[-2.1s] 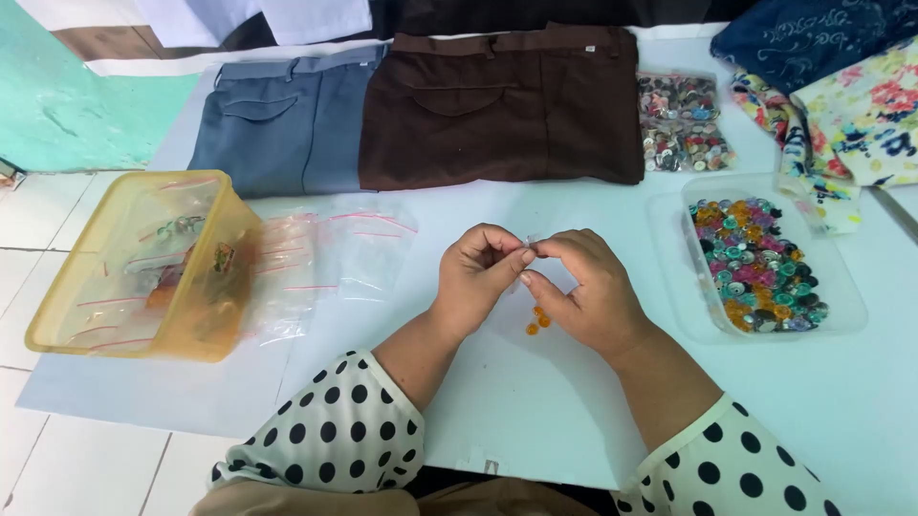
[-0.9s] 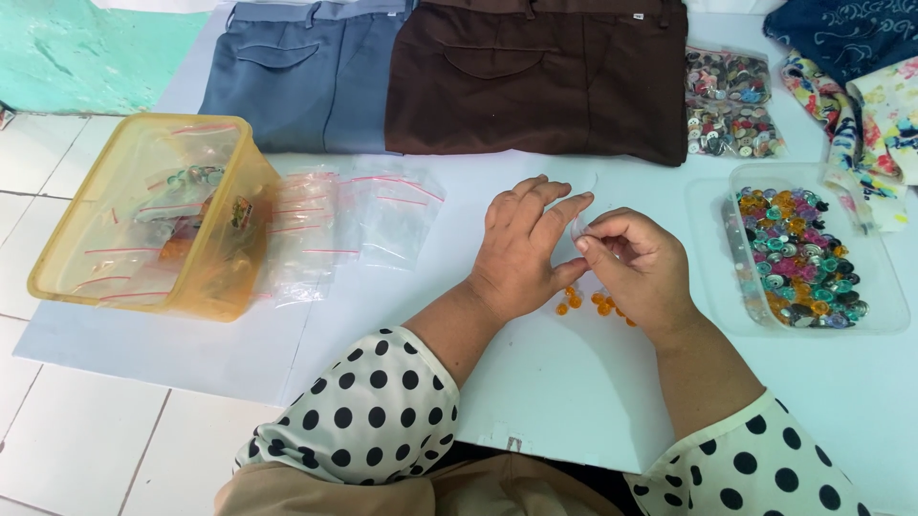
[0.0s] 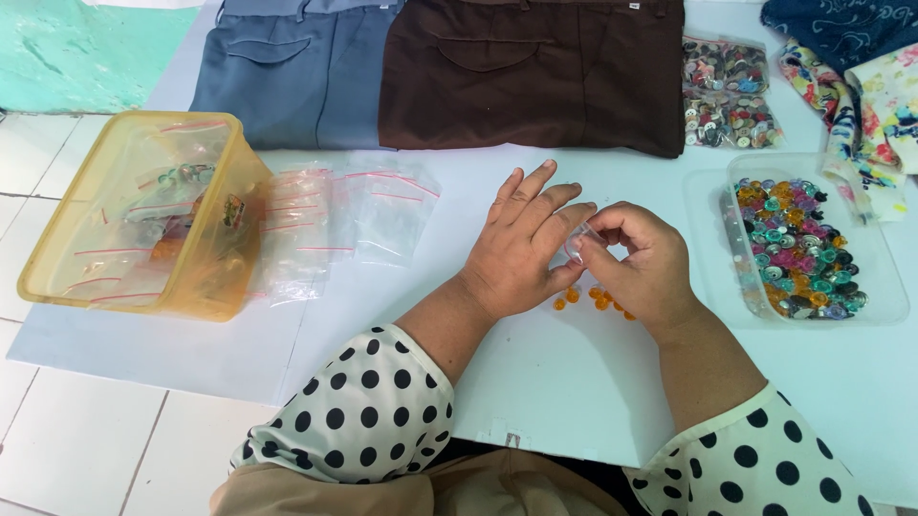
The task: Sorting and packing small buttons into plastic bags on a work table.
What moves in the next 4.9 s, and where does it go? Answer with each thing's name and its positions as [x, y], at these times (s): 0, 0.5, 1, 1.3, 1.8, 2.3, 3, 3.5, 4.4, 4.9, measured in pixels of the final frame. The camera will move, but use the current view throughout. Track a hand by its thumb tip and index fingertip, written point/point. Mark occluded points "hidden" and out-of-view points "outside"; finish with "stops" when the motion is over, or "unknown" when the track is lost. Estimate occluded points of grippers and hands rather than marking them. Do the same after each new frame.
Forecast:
small clear zip bag: [581, 241] [585, 245] [564, 221] [565, 220] [579, 235] [555, 212] [550, 216] [575, 245] [541, 206] [554, 223]
pinch of orange buttons: [619, 303] [619, 303] [619, 303] [635, 300] [628, 230] hidden hidden hidden hidden hidden
pinch of orange buttons: hidden hidden [606, 293] [606, 293] [606, 293] [606, 293] [609, 292] [601, 239] hidden hidden
left hand: [583, 256]/[592, 208] [591, 260]/[588, 224] [575, 245]/[563, 191] [575, 246]/[565, 191] [587, 266]/[580, 203] [578, 242]/[561, 179] [574, 244]/[560, 186] [588, 279]/[587, 212] [561, 233]/[546, 176] [573, 252]/[563, 194]
right hand: [579, 237]/[585, 235] [589, 230]/[594, 230] [636, 303]/[637, 292] [637, 308]/[636, 312] [631, 236]/[623, 222] [613, 246]/[610, 235] [617, 302]/[602, 307] [600, 244]/[597, 230] [590, 301]/[583, 295] [598, 288]/[592, 290]

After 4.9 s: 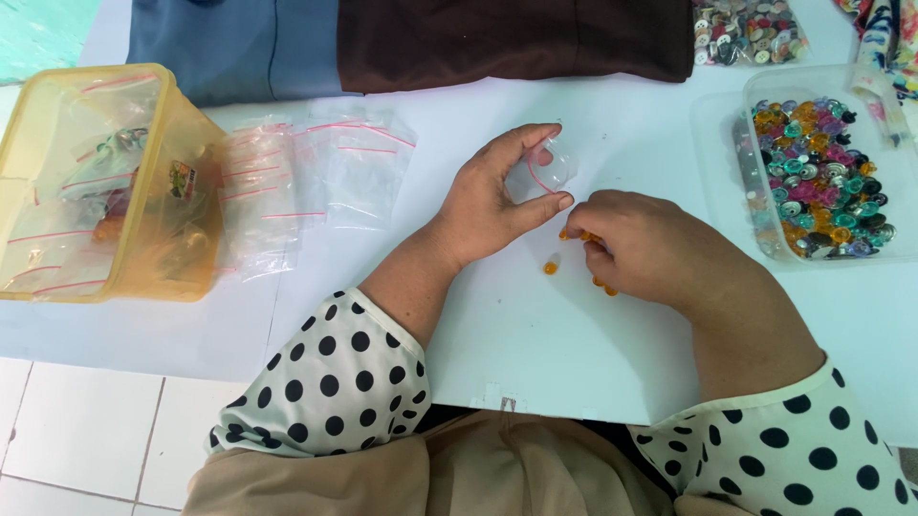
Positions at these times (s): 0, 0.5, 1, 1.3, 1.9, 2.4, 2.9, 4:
small clear zip bag: [542, 168] [562, 193] [529, 154] [534, 157] [561, 192] [515, 140] [532, 160] [525, 193]
pinch of orange buttons: [577, 235] [568, 177] hidden hidden hidden hidden hidden hidden
pinch of orange buttons: [551, 268] [551, 268] [551, 268] [550, 260] [566, 186] hidden hidden hidden
pair of orange buttons: [605, 287] [605, 287] [605, 287] [605, 287] [605, 287] [604, 279] [596, 191] hidden
left hand: [565, 200]/[551, 132] [581, 227]/[580, 155] [557, 187]/[537, 117] [560, 192]/[544, 125] [582, 226]/[581, 154] [542, 166]/[527, 97] [563, 193]/[549, 121] [506, 157]/[567, 126]
right hand: [593, 239]/[587, 241] [583, 185]/[566, 182] [551, 270]/[537, 240] [561, 264]/[544, 260] [585, 184]/[574, 180] [599, 298]/[601, 282] [602, 189]/[594, 182] [555, 225]/[552, 222]

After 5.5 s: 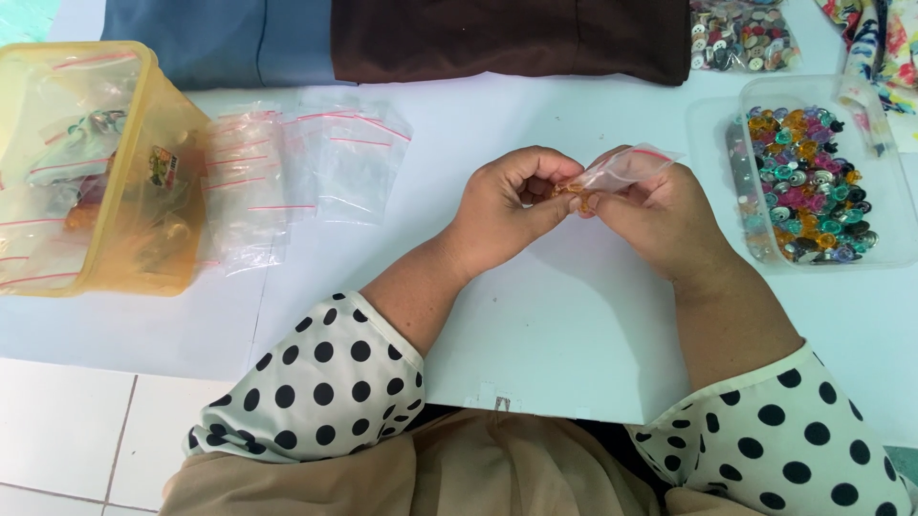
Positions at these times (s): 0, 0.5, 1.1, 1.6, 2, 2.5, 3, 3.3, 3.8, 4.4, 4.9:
small clear zip bag: [610, 175] [595, 156] [594, 151] [581, 146] [565, 146] [564, 139] [572, 144] [574, 145] [586, 147] [589, 165] [577, 191]
left hand: [584, 198]/[583, 176] [565, 180]/[569, 161] [566, 185]/[565, 159] [579, 198]/[569, 173] [569, 188]/[574, 169] [568, 184]/[573, 157] [555, 167]/[578, 156] [566, 197]/[579, 157] [566, 182]/[571, 169] [544, 175]/[561, 163] [549, 180]/[559, 175]
right hand: [587, 199]/[579, 184] [595, 185]/[592, 172] [598, 191]/[595, 160] [593, 191]/[602, 158] [598, 187]/[604, 154] [600, 185]/[605, 146] [595, 187]/[601, 146] [597, 179]/[597, 144] [594, 190]/[598, 157] [603, 173]/[607, 167] [594, 179]/[602, 174]

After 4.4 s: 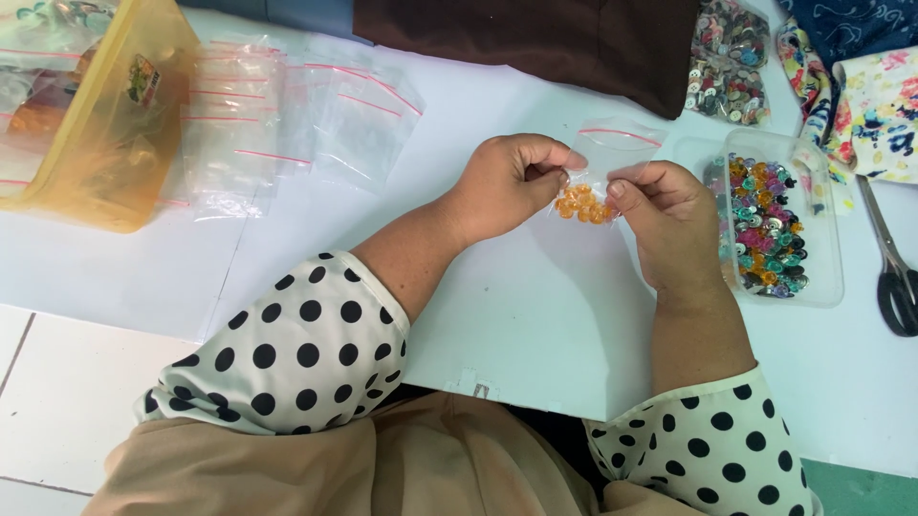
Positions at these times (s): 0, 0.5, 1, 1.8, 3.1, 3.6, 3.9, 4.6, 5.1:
small clear zip bag: [602, 175] [585, 196] [562, 216] [546, 288] [547, 335] [504, 410] outside [68, 38] [80, 33]
left hand: [561, 176]/[578, 168] [564, 182]/[574, 179] [533, 204]/[551, 212] [521, 368]/[530, 319] [488, 409]/[504, 407] [421, 507]/[435, 492] outside outside [299, 356]/[295, 344]
right hand: [612, 185]/[616, 180] [605, 189]/[612, 186] [588, 224]/[585, 218] [539, 370]/[547, 319] [531, 415]/[531, 390] [511, 476]/[501, 464] [475, 502]/[454, 476] [56, 41]/[29, 10] [371, 193]/[374, 188]

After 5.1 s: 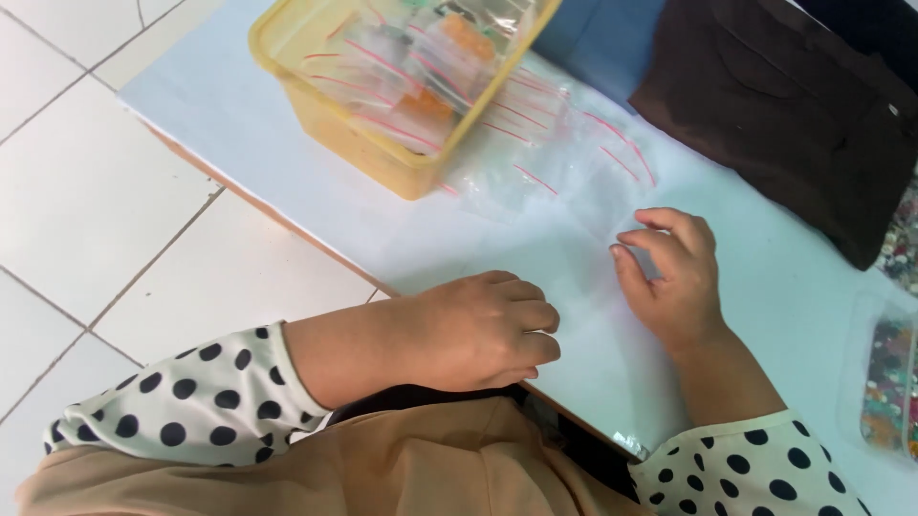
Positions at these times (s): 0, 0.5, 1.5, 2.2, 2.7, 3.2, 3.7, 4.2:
left hand: [533, 363]/[536, 352] [822, 383]/[835, 362] [845, 385]/[833, 373] [848, 457]/[833, 441] [801, 456]/[808, 436] [815, 453]/[820, 442] [791, 439]/[802, 426] [839, 498]/[830, 490]
right hand: [619, 244]/[626, 241] [855, 246]/[859, 244] [760, 250]/[771, 252] [758, 255]/[763, 255] [759, 256]/[767, 253] [757, 256]/[764, 256] [756, 254]/[761, 261] [750, 257]/[745, 256]

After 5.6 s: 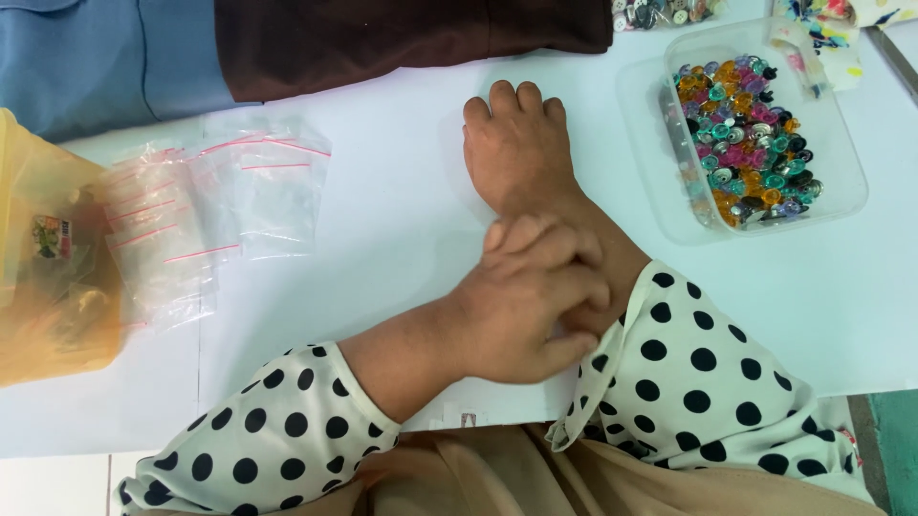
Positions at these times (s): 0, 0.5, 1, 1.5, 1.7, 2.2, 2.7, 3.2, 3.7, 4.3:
left hand: [586, 343]/[593, 309] [563, 318]/[578, 279] [571, 367]/[601, 263] [539, 298]/[541, 303] [514, 244]/[521, 240] [459, 240]/[456, 207] [426, 244]/[419, 209] [417, 244]/[423, 194] stops
right hand: [476, 126]/[486, 128] [484, 130]/[488, 132] [491, 131]/[487, 140] [474, 131]/[486, 142] [467, 142]/[483, 138] [466, 149]/[459, 129] [680, 40]/[678, 22] [767, 70]/[771, 63] [679, 104]/[651, 73] [765, 129]/[710, 144]

